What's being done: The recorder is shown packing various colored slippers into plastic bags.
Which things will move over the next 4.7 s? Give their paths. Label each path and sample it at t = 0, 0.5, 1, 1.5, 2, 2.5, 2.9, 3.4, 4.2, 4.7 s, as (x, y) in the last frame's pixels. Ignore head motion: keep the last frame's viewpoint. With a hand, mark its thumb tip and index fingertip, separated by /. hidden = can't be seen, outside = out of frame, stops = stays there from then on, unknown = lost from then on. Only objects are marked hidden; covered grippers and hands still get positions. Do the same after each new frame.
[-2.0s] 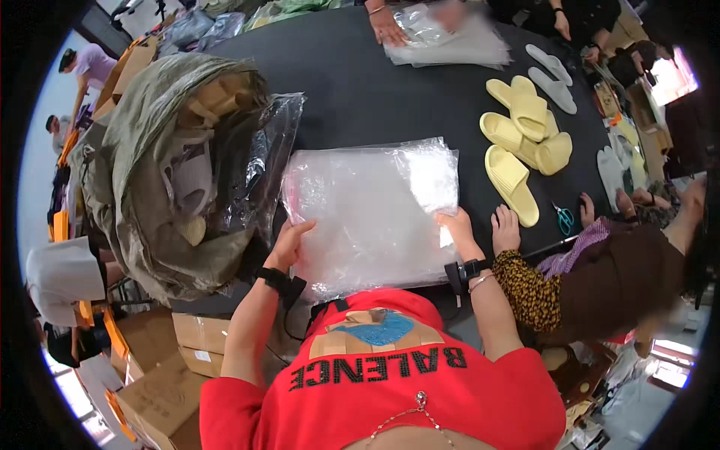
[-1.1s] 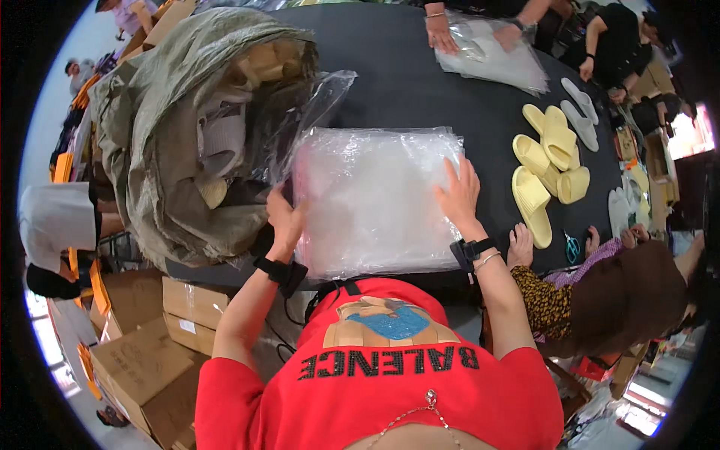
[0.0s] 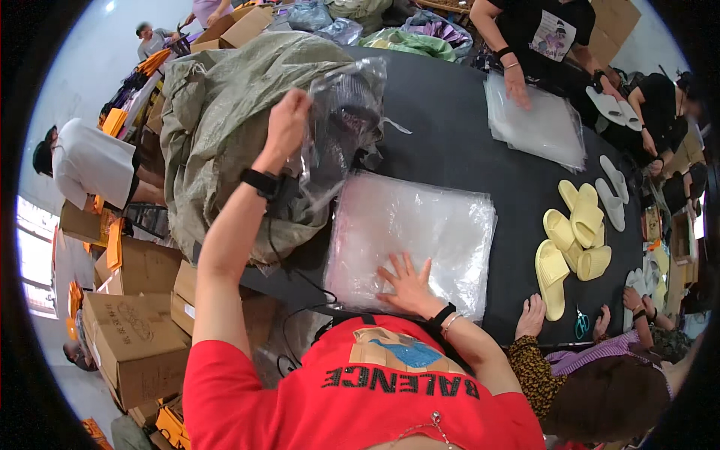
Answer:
pair of black slippers: (343, 126) (446, 204) (415, 247) (417, 244) (419, 243) (414, 230) (414, 228) (382, 237) (298, 160) (448, 259)
clear plastic bag: (341, 133) (420, 203) (412, 238) (410, 242) (410, 236) (399, 225) (406, 223) (407, 251) (415, 246) (407, 251)
left hand: (309, 102)/(308, 105) (372, 113)/(388, 123) (332, 191)/(337, 198) (357, 240)/(362, 225) (392, 248)/(396, 226) (391, 231)/(400, 213) (412, 232)/(420, 216) (363, 238)/(380, 232) (277, 150)/(288, 143) (443, 246)/(451, 240)
right hand: (380, 296)/(381, 269) (484, 243)/(481, 220) (472, 278)/(485, 273) (467, 265)/(484, 257) (457, 266)/(475, 255) (449, 262)/(470, 250) (480, 258)/(487, 255) (477, 303)/(483, 297) (479, 301)/(480, 294) (465, 300)/(469, 299)

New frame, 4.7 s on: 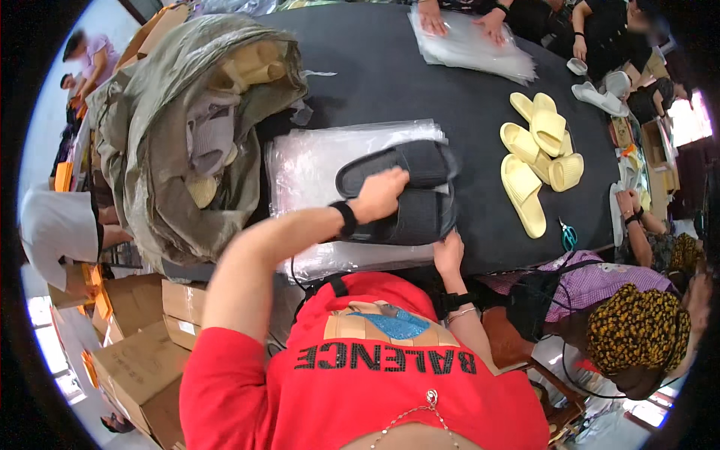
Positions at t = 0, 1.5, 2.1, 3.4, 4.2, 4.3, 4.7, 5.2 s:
pair of black slippers: (399, 193) (311, 183) (505, 138) (562, 160) stops
pair of pale gray slippers: (212, 133) (212, 133) (212, 133) (220, 147) (299, 211) (312, 223) (343, 201) (374, 185)
clear plastic bag: (360, 198) (382, 197) (382, 197) hidden hidden hidden hidden hidden
clear plastic bag: hidden hidden hidden (224, 146) (321, 206) (337, 215) (343, 205) (364, 195)
left hand: (394, 182)/(400, 174) (286, 193)/(295, 176) (329, 178)/(335, 159) (218, 185)/(222, 179) (251, 254)/(257, 235) (257, 256)/(265, 239) (272, 201)/(300, 182) (421, 93)/(454, 86)
right hand: (436, 235)/(440, 233) (393, 223)/(405, 190) (519, 182)/(532, 177) (404, 242)/(406, 226) (422, 220)/(410, 208) (443, 217)/(422, 203) (501, 208)/(461, 186) (390, 239)/(386, 226)

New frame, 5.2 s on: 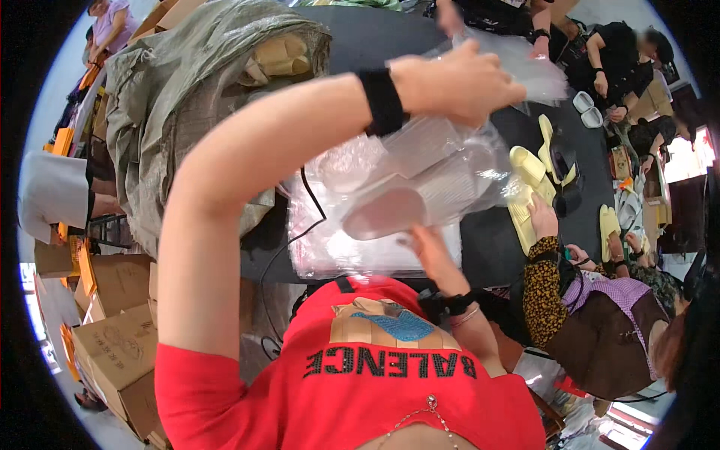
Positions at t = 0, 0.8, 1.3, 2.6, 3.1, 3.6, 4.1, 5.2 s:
pair of pale gray slippers: (411, 174) (387, 177) (385, 182) (345, 212) (247, 181) (402, 196) (384, 152) (371, 218)
clear plastic bag: (416, 174) (380, 184) (379, 188) (382, 198) (382, 201) (385, 197) (393, 200) (424, 179)
left hand: (474, 100)/(496, 99) (324, 196)/(326, 190) (345, 187)/(341, 178) (345, 222)/(351, 208) (240, 181)/(246, 172) (403, 192)/(404, 186) (381, 146)/(379, 141) (361, 207)/(370, 191)
right hand: (415, 227)/(409, 217) (460, 204)/(467, 197) (450, 209)/(451, 208) (458, 230)/(457, 233) (467, 229)/(471, 227) (453, 237)/(453, 235) (460, 238)/(460, 234) (429, 220)/(432, 191)

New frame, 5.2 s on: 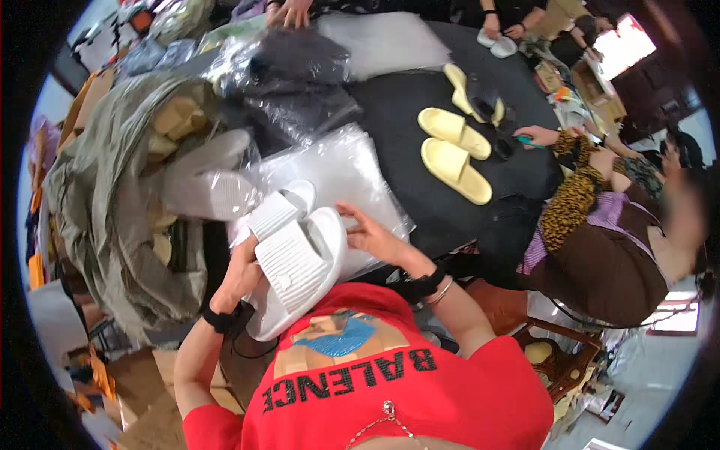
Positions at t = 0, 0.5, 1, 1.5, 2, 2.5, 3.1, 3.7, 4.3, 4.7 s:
pair of pale gray slippers: (292, 256) (324, 222) (428, 99) (411, 104) stops
pair of pale gray slippers: (208, 178) (208, 178) (208, 178) (208, 178) (204, 175) (218, 127) (203, 119) (304, 232) (306, 229) (306, 225)
clear plastic bag: (212, 178) (212, 178) (212, 178) (212, 178) (208, 175) (220, 126) (206, 118) (300, 232) (303, 231) (303, 226)
left hand: (272, 255)/(276, 235) (312, 227)/(316, 221) (303, 218)/(304, 206) (203, 227)/(203, 198) (202, 204)/(200, 180) (202, 167)/(186, 144) (170, 135)/(168, 121) (204, 208)/(212, 202) (268, 248)/(276, 221) (308, 232)/(304, 221)
right hand: (346, 240)/(343, 204) (368, 255)/(372, 198) (432, 142)/(452, 133) (374, 234)/(373, 211) (370, 237)/(379, 209) (368, 247)/(372, 221) (368, 248)/(371, 223) (360, 234)/(365, 211) (374, 231)/(376, 219) (376, 241)/(374, 230)

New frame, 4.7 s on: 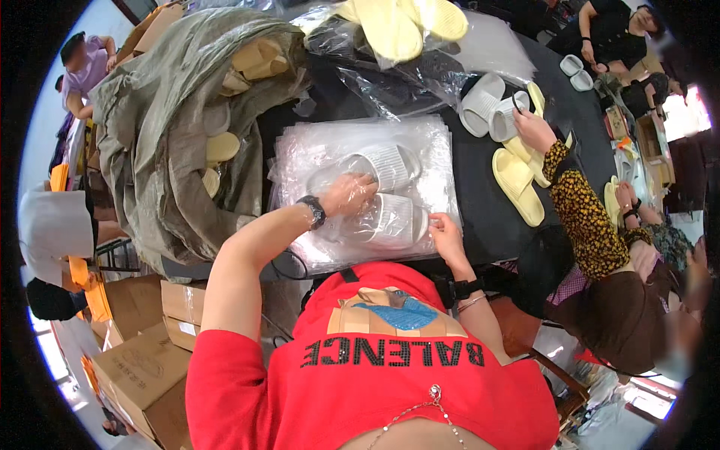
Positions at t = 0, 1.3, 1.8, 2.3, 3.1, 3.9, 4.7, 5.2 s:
pair of pale gray slippers: (369, 195) (385, 197) (299, 191) (400, 186) (306, 186) (367, 204) (553, 165) (553, 165)
left hand: (371, 201)/(370, 190) (383, 196)/(379, 189) (285, 196)/(281, 191) (401, 186)/(403, 179) (290, 199)/(288, 189) (345, 213)/(356, 200) (303, 190)/(300, 177) (345, 127)/(348, 95)
right hand: (431, 229)/(432, 217) (450, 229)/(458, 214) (445, 227)/(453, 211) (396, 259)/(401, 223) unknown

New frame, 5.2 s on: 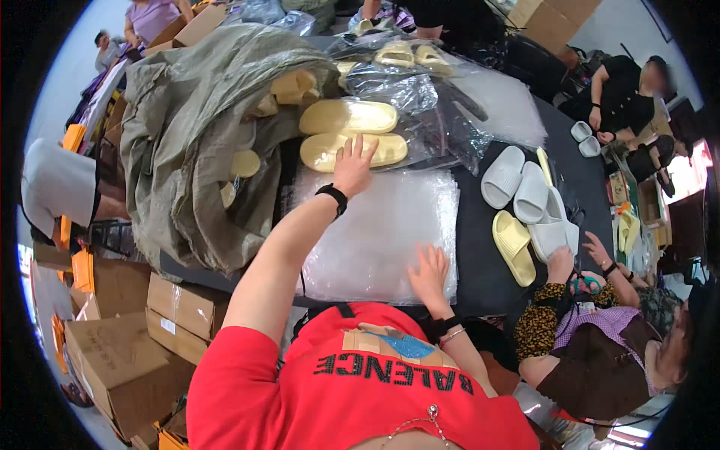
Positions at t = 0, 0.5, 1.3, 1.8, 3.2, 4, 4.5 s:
pair of yellow slippers: (351, 135) (350, 128) (389, 233) (388, 233) (284, 190) (353, 219) (360, 240)
clear plastic bag: (362, 135) (359, 127) (376, 235) (375, 236) (375, 236) (365, 246) (372, 235)
left hand: (365, 170)/(374, 141) (356, 136)/(355, 138) (342, 294)/(348, 296) (318, 234)/(327, 229) (262, 194)/(264, 187) (348, 219)/(348, 213) (359, 240)/(359, 234)
right hand: (410, 270)/(418, 251) (408, 276)/(414, 257) (441, 255)/(440, 248) (429, 259)/(446, 241) (454, 265)/(460, 251) (431, 277)/(430, 273) (391, 289)/(406, 256)

